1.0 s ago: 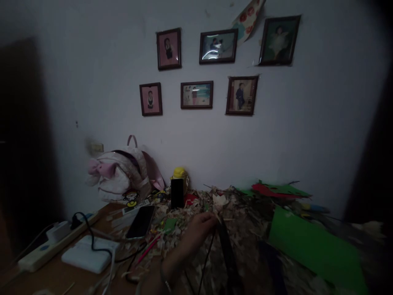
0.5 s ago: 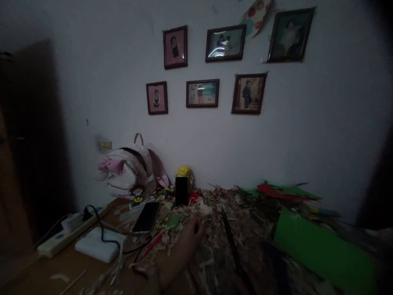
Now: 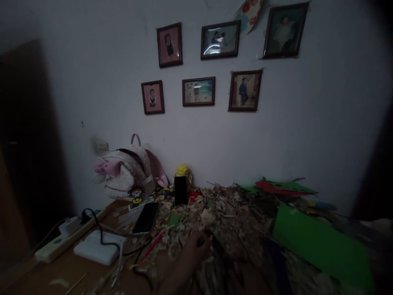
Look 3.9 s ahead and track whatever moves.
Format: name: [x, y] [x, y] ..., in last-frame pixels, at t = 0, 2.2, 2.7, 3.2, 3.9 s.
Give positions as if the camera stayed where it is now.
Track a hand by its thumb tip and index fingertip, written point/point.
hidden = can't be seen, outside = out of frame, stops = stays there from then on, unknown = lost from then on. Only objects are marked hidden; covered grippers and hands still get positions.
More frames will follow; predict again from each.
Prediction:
left hand: [211, 239]/[207, 246] [223, 264]/[220, 264] [220, 259]/[218, 260] [220, 255]/[216, 261] [196, 238]/[196, 234]
right hand: [231, 270]/[231, 263] [228, 256]/[224, 256] [229, 261]/[226, 262] [222, 267]/[219, 261] [236, 250]/[236, 236]

